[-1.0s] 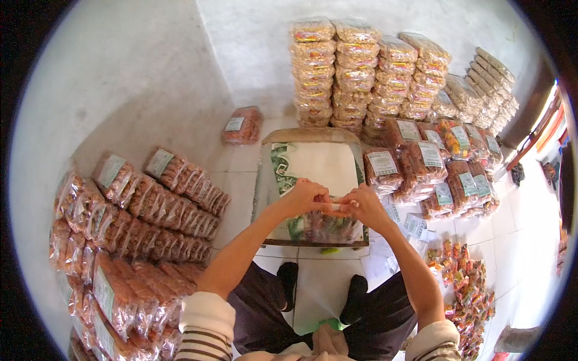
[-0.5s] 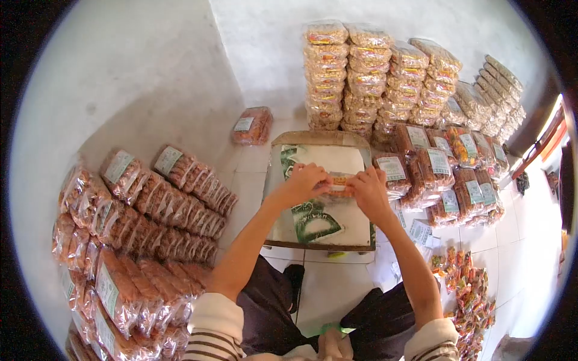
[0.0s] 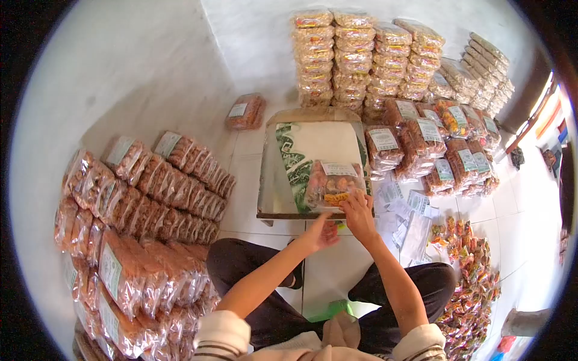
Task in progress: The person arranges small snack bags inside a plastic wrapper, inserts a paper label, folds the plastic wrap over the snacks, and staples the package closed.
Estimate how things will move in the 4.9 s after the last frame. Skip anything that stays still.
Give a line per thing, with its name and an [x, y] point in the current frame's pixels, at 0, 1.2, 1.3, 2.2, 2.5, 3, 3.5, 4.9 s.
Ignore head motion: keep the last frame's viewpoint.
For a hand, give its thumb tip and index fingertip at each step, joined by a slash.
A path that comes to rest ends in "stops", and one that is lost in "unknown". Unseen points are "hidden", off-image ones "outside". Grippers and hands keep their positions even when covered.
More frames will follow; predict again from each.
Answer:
clear labeled package of colorful snacks: [336, 186] [334, 180] [334, 180] [335, 185] [336, 184] [335, 186] [335, 186] [336, 155]
yellow-green stapler: [341, 226] [338, 241] [337, 242] [343, 226] [343, 226] [338, 229] [347, 245] [341, 241]
left hand: [335, 217]/[333, 225] [333, 210]/[333, 213] [333, 210]/[333, 212] [336, 213]/[335, 217] [336, 216]/[334, 220] [336, 216]/[331, 222] [335, 215]/[336, 218] [333, 151]/[328, 142]
right hand: [344, 209]/[343, 205] [332, 239]/[334, 230] [334, 246]/[337, 235] [344, 212]/[339, 215] [341, 211]/[340, 214] [340, 212]/[340, 215] [346, 232]/[350, 239] [347, 146]/[348, 145]

